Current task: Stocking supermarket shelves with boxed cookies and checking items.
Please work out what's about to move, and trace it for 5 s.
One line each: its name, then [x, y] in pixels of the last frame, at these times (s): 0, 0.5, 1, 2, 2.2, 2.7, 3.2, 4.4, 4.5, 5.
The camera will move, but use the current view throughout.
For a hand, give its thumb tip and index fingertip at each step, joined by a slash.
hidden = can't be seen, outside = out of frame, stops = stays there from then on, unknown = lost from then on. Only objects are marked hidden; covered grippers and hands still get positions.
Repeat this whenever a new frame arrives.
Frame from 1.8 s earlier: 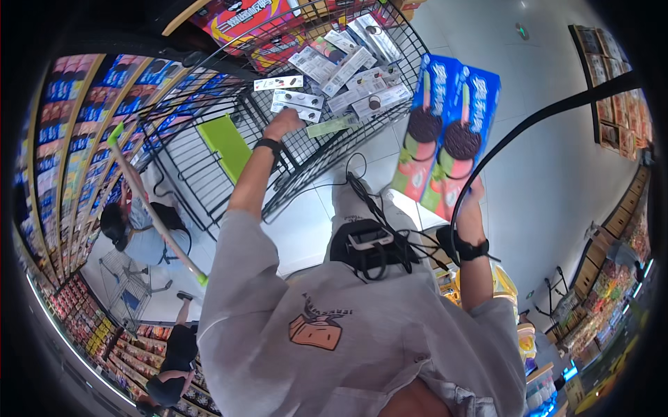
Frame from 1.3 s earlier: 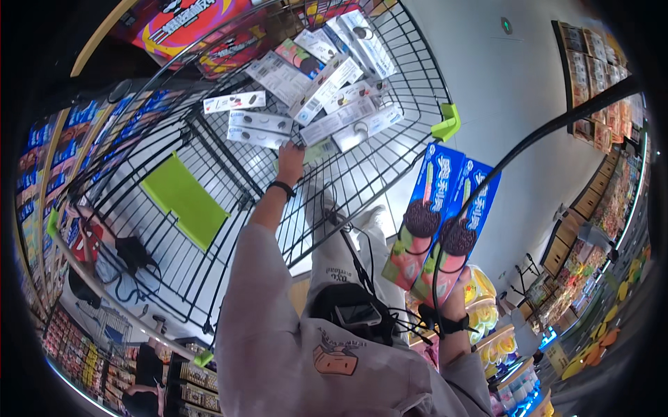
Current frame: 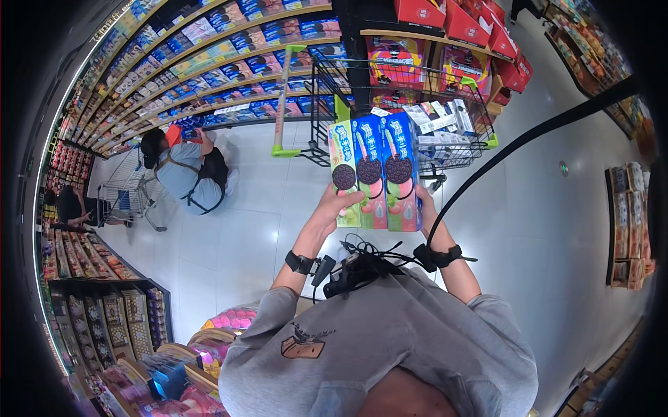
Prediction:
light green Oreo box: [343, 173] [276, 171] [255, 180] [251, 185] [236, 186] [175, 177] [170, 146] [213, 42] [216, 37] [215, 34]
blue and pink Oreo box: [369, 171] [302, 168] [280, 173] [276, 173] [260, 173] [193, 161] [181, 130] [225, 29] [224, 23] [216, 20]
blue and pink Oreo box: [399, 171] [329, 163] [305, 162] [303, 161] [286, 161] [231, 156] [219, 142] [246, 62] [246, 55] [240, 39]
left hand: [363, 193]/[362, 173] [303, 193]/[293, 174] [280, 197]/[269, 176] [282, 195]/[270, 180] [261, 192]/[253, 181] [190, 175]/[197, 168] [184, 139]/[186, 134] [224, 37]/[224, 37] [223, 32]/[224, 31] [214, 27]/[215, 28]
right hand: [414, 182]/[390, 176] [331, 173]/[331, 156] [303, 175]/[306, 152] [316, 156]/[305, 157] [293, 166]/[287, 160] [237, 146]/[233, 154] [217, 128]/[210, 137] [252, 47]/[249, 50] [250, 41]/[246, 45] [241, 34]/[241, 36]

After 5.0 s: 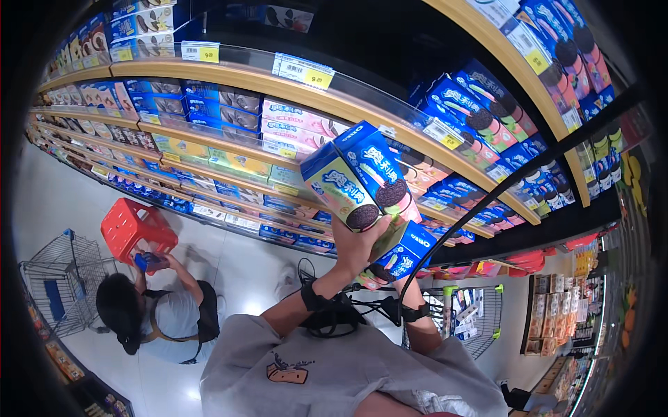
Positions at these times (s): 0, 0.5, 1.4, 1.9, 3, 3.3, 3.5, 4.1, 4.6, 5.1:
light green Oreo box: [351, 203] [358, 190] [325, 196] [320, 198] [275, 36] [334, 25] [357, 36] [347, 72] stops
blue and pink Oreo box: [382, 177] [387, 159] [346, 157] [339, 154] [335, 41] hidden hidden hidden hidden hidden
blue and pink Oreo box: [399, 255] [406, 251] [378, 249] [364, 245] [394, 247] [393, 249] [397, 249] [404, 245] [406, 248] [409, 248]
left hand: [387, 215]/[370, 198] [361, 191]/[358, 174] [322, 149]/[315, 126] [321, 156]/[311, 129] outside/[262, 1] outside [321, 2]/outside [342, 27]/[336, 22] [373, 20]/[370, 10] unknown
right hand: [402, 243]/[391, 235] [392, 233]/[384, 225] [368, 219]/[365, 207] [364, 214]/[361, 202] [403, 223]/[398, 206] [392, 224]/[391, 207] [390, 224]/[394, 206] [397, 219]/[401, 201] [397, 222]/[406, 206] [415, 219]/[409, 206]

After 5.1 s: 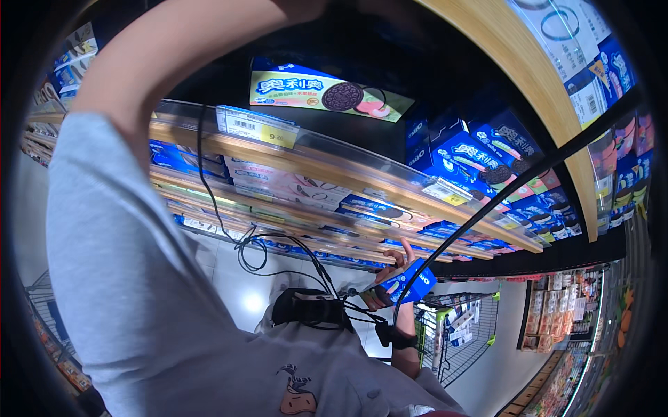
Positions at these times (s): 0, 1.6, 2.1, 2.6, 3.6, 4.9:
light green Oreo box: [329, 94] [329, 94] [361, 77] [395, 61] hidden hidden
right hand: [409, 256]/[403, 237] [415, 265]/[409, 245] [412, 260]/[404, 243] [419, 264]/[407, 246] [411, 271]/[405, 252] [403, 274]/[391, 262]

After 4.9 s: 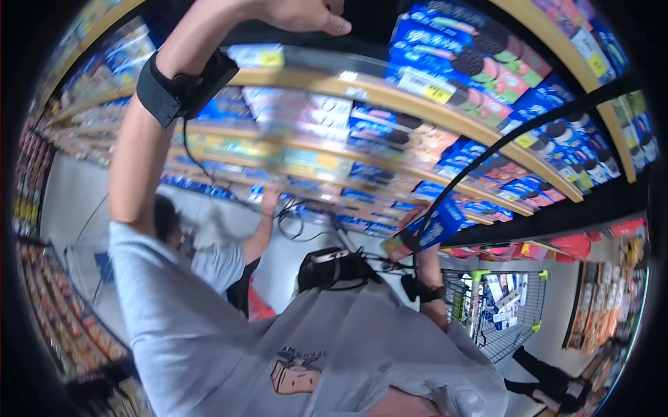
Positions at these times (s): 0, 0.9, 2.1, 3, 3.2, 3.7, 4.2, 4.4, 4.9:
blue and pink Oreo box: [425, 230] [440, 243] [397, 256] [271, 28] [281, 11] outside [383, 5] hidden hidden
left hand: [343, 27]/[316, 11] [427, 272]/[422, 232] [395, 260]/[390, 208] [208, 3]/[219, 10] outside outside outside [395, 20]/[399, 19] [377, 26]/[380, 22]
right hand: [423, 211]/[412, 200] [458, 230]/[439, 220] [403, 280]/[407, 235] [394, 195]/[370, 191] [392, 196]/[369, 195] [385, 203]/[365, 202] [396, 211]/[377, 205] [402, 215]/[385, 205] [423, 218]/[404, 209]

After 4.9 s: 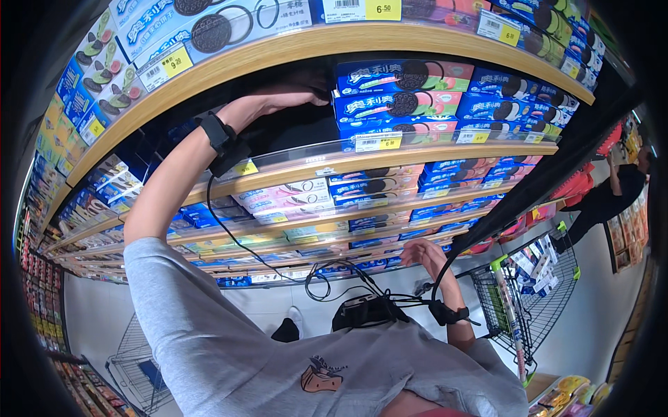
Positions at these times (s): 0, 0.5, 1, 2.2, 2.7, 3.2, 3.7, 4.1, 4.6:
shopping cart with green trim: [526, 290] [526, 290] [526, 290] [526, 290] [526, 290] [526, 290] [530, 305] [521, 297] [521, 291]
left hand: [320, 97]/[322, 90] [354, 112]/[345, 108] [359, 117]/[347, 111] [331, 209]/[310, 186] [370, 376]/[364, 374] [405, 400]/[402, 392] [421, 410]/[421, 407] [439, 405]/[436, 401] [451, 416]/[449, 407]
right hand: [425, 244]/[406, 242] [430, 240]/[408, 241] [431, 242]/[409, 242] [421, 250]/[403, 261] [430, 281]/[422, 293] [458, 320]/[451, 323] [503, 352]/[516, 341] [504, 347]/[514, 335] [497, 342]/[508, 326]

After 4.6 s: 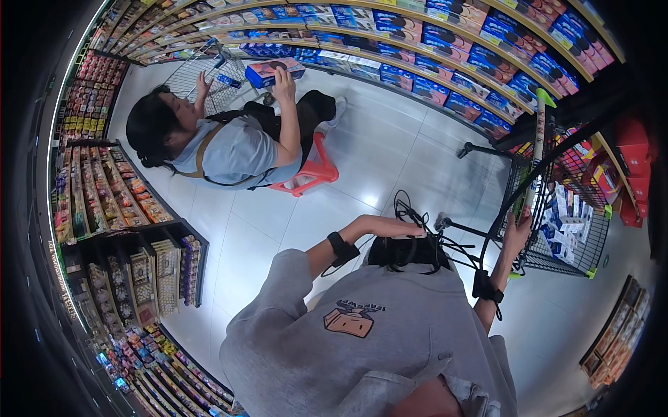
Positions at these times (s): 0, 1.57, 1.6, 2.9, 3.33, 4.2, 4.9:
shopping cart with green trim: [553, 203] [532, 190] [530, 190] [521, 200] [528, 203] stops
slim white cookie box: hidden hidden hidden [569, 266] [569, 266] [552, 215] [555, 205]
left hand: [422, 227]/[423, 231] [392, 215]/[385, 212] [396, 212]/[390, 205] [415, 197]/[406, 179] [489, 253]/[497, 234] [534, 220]/[538, 203] [529, 240]/[530, 219]
right hand: [510, 211]/[528, 210] [453, 198]/[472, 180] [453, 199]/[468, 181] [509, 355]/[506, 346] [519, 361]/[516, 355] [551, 332]/[545, 329] [561, 323]/[557, 320]

